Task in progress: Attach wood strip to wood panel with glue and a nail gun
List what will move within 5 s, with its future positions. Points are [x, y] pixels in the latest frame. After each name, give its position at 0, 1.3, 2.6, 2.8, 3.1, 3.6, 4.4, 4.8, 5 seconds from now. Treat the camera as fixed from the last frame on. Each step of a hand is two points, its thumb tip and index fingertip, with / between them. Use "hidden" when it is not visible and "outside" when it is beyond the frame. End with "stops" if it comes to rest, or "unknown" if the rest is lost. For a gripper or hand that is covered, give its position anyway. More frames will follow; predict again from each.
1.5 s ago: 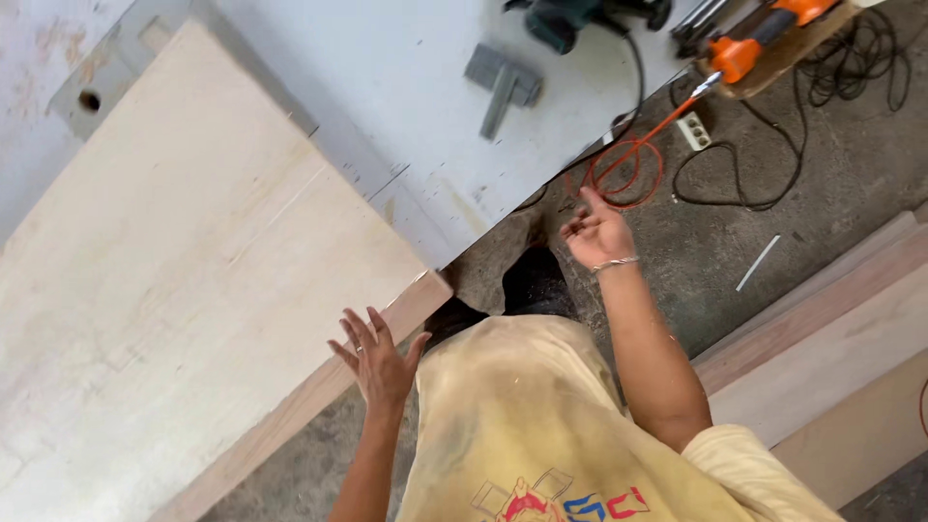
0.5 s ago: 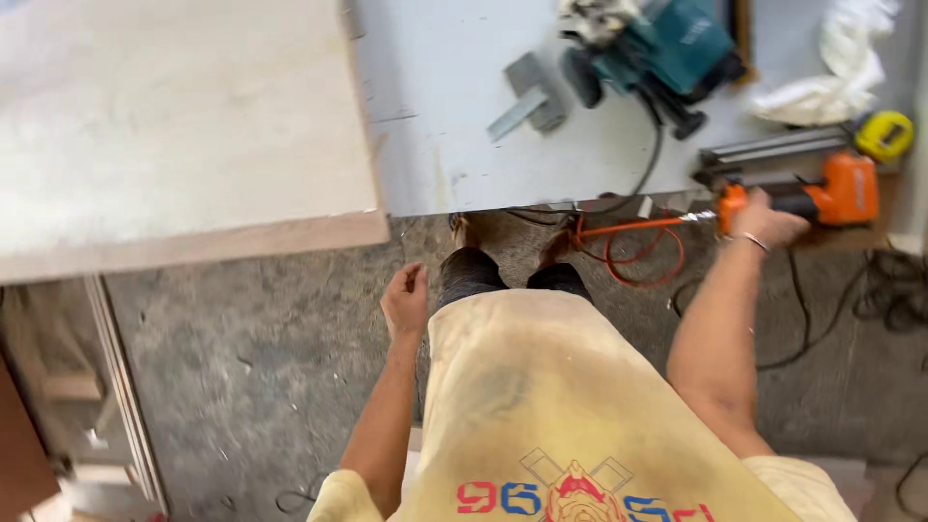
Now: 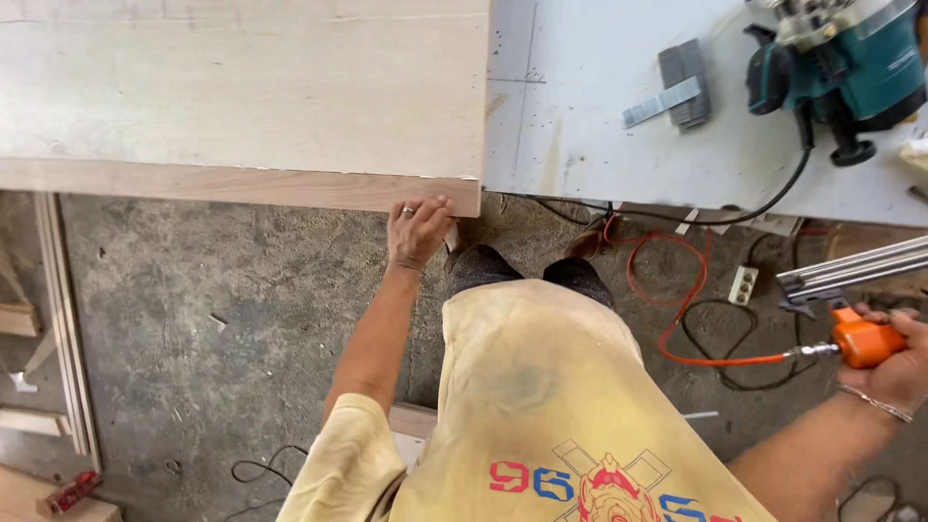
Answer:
orange pneumatic nail gun: [884, 307] [621, 291] [394, 247] [399, 241] [467, 233] [488, 207] [415, 232] [361, 270] [301, 278]
left hand: [448, 210]/[450, 201] [449, 222]/[463, 214] [441, 213]/[436, 218] [443, 214]/[439, 216] [454, 224]/[449, 228] [458, 191]/[448, 205] [474, 199]/[468, 199] [348, 280]/[347, 261] [274, 285]/[272, 277]
right hand: [897, 317]/[890, 325] [621, 300]/[628, 301] [462, 250]/[471, 269] [465, 246]/[474, 265] [526, 238]/[522, 240] [502, 219]/[508, 233] [478, 221]/[492, 240] [441, 241]/[441, 246] [383, 244]/[387, 250]

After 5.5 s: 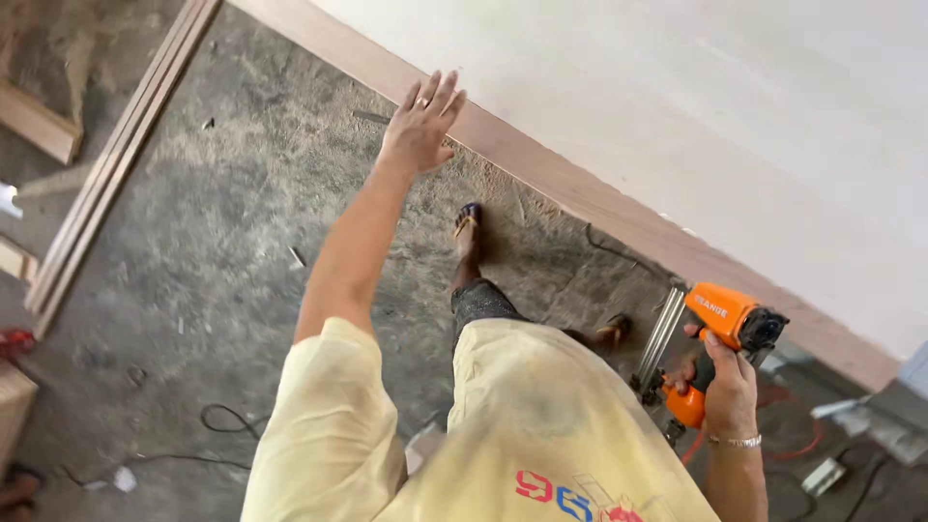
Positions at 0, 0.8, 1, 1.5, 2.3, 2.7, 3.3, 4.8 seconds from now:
orange pneumatic nail gun: [715, 336] [539, 224] [503, 187] [454, 150] [455, 136] [456, 114] [456, 125] [521, 196]
left hand: [453, 156]/[466, 96] [429, 131]/[466, 59] [434, 135]/[467, 61] [440, 135]/[470, 66] [439, 135]/[470, 65] [443, 140]/[474, 75] [422, 116]/[428, 135] [443, 117]/[464, 161]
right hand: [709, 336]/[687, 331] [529, 225]/[518, 223] [492, 183]/[483, 185] [439, 145]/[437, 158] [441, 126]/[439, 143] [442, 104]/[441, 124] [448, 111]/[444, 131] [511, 187]/[505, 191]

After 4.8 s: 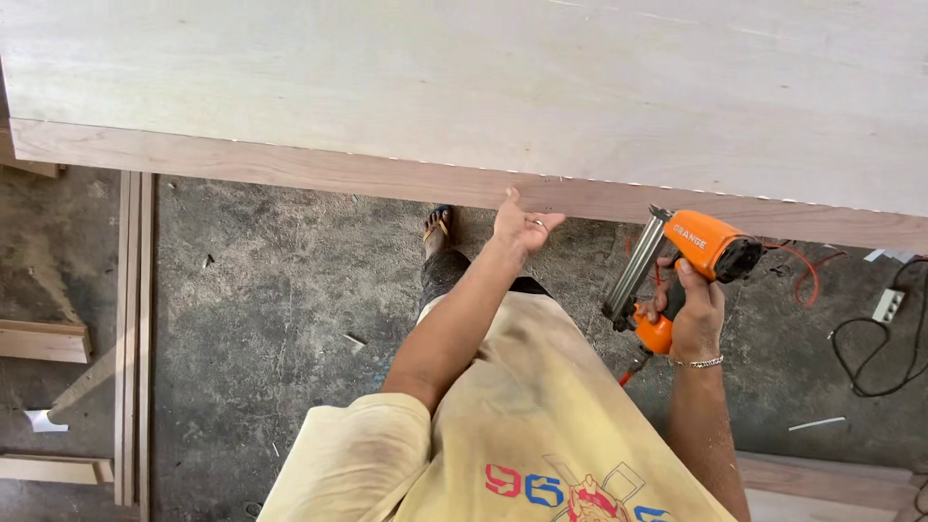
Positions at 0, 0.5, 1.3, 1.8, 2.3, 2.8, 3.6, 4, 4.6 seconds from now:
orange pneumatic nail gun: [689, 265] [652, 273] [264, 180] [70, 127] outside outside outside outside outside
left hand: [506, 189]/[531, 215] [480, 191]/[513, 213] [64, 161]/[78, 173] [34, 139]/[48, 139] [57, 148]/[75, 145] [51, 146]/[82, 150] [30, 144]/[61, 146] [38, 116]/[62, 107] [50, 122]/[75, 123]
right hand: [678, 263]/[660, 262] [646, 270]/[623, 270] [250, 181]/[265, 187] [56, 141]/[85, 138] outside outside outside outside outside

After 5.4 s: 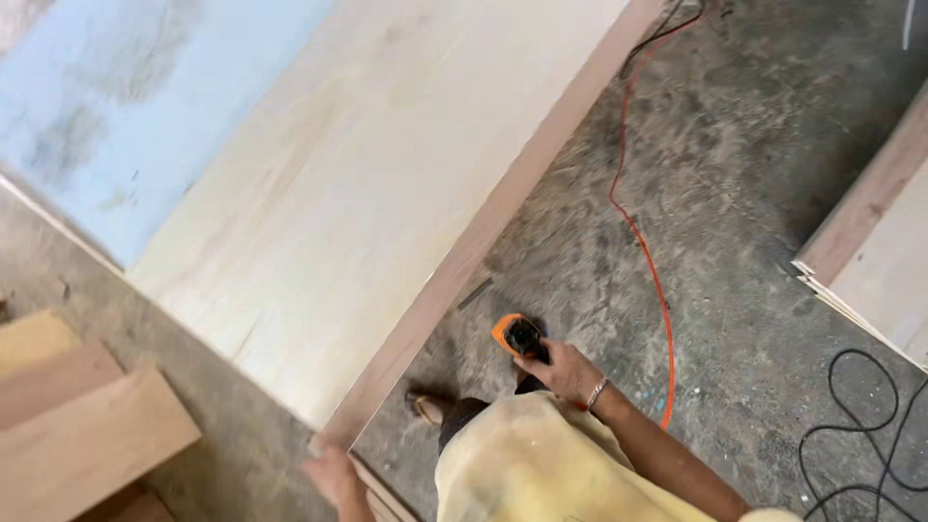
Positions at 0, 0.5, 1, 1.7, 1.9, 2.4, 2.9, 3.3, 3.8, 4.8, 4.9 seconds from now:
orange pneumatic nail gun: [525, 342] [710, 255] [827, 158] outside outside outside outside outside outside outside outside
left hand: [324, 438]/[300, 455] [415, 226]/[391, 238] [538, 51]/[521, 45] outside outside outside outside outside outside/[571, 25] [628, 43]/[619, 66] [628, 41]/[616, 66]
right hand: [521, 359]/[527, 357] [702, 263]/[701, 274] [815, 165]/[833, 190] outside outside outside outside outside outside outside outside

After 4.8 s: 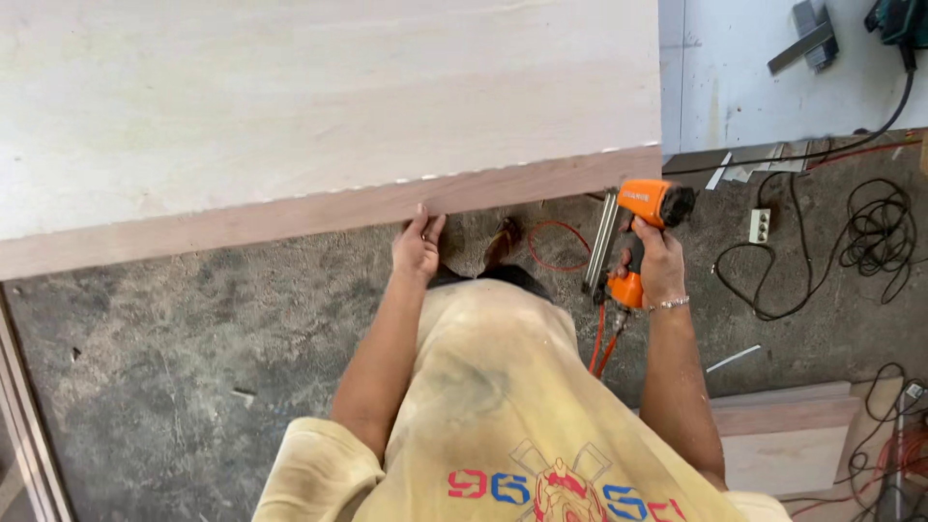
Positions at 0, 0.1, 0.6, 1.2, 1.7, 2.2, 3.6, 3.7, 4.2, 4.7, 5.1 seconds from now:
orange pneumatic nail gun: [642, 225] [643, 217] [633, 216] [605, 236] [529, 244] [488, 246] [354, 273] [338, 275] [311, 276] [150, 300] [142, 305]
left hand: [420, 203]/[414, 206] [420, 201]/[412, 203] [426, 198]/[417, 203] [438, 201]/[421, 208] [396, 204]/[391, 213] [381, 200]/[372, 211] [200, 222]/[225, 234] [185, 226]/[211, 237] [136, 239]/[163, 246] [58, 253]/[91, 257] [43, 247]/[81, 253]
right hand: [634, 218]/[625, 227] [632, 212]/[624, 222] [622, 213]/[616, 224] [591, 232]/[588, 243] [514, 244]/[515, 253] [473, 249]/[480, 261] [334, 272]/[345, 281] [318, 276]/[330, 282] [293, 278]/[307, 285] [129, 302]/[151, 305] [125, 303]/[145, 312]

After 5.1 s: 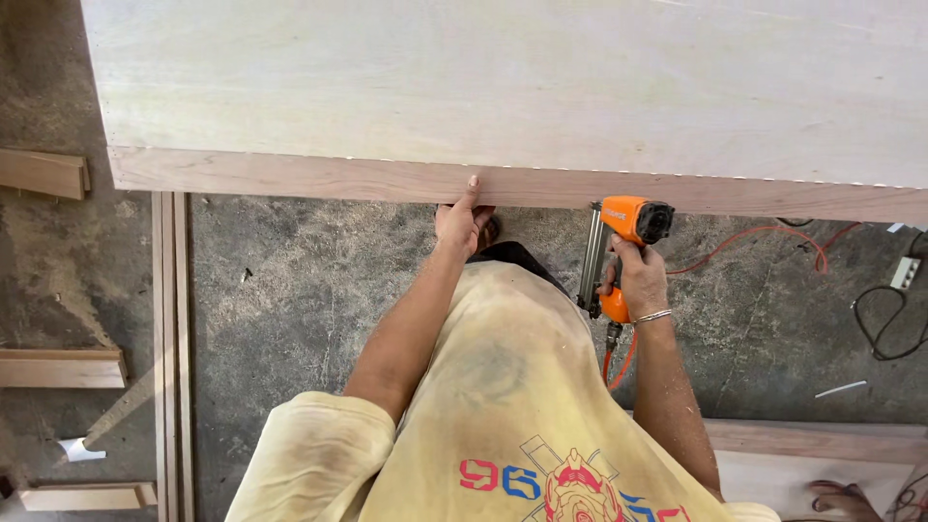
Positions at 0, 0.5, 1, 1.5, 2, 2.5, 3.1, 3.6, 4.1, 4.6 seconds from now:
orange pneumatic nail gun: [625, 242] [546, 232] [528, 238] [421, 236] [393, 232] [332, 227] [238, 227] [218, 224] [168, 222] [120, 217]
left hand: [476, 177]/[458, 188] [397, 177]/[385, 187] [407, 174]/[401, 183] [272, 169]/[275, 181] [274, 167]/[277, 180] [217, 166]/[227, 179] [139, 148]/[157, 152] [168, 148]/[183, 161] [148, 145]/[168, 159] [128, 143]/[153, 158]
right hand: [614, 238]/[610, 249] [534, 233]/[536, 242] [513, 232]/[515, 245] [407, 231]/[413, 240] [371, 224]/[380, 233] [316, 221]/[327, 235] [221, 220]/[238, 232] [202, 219]/[212, 236] [152, 220]/[154, 247] [108, 221]/[107, 257]

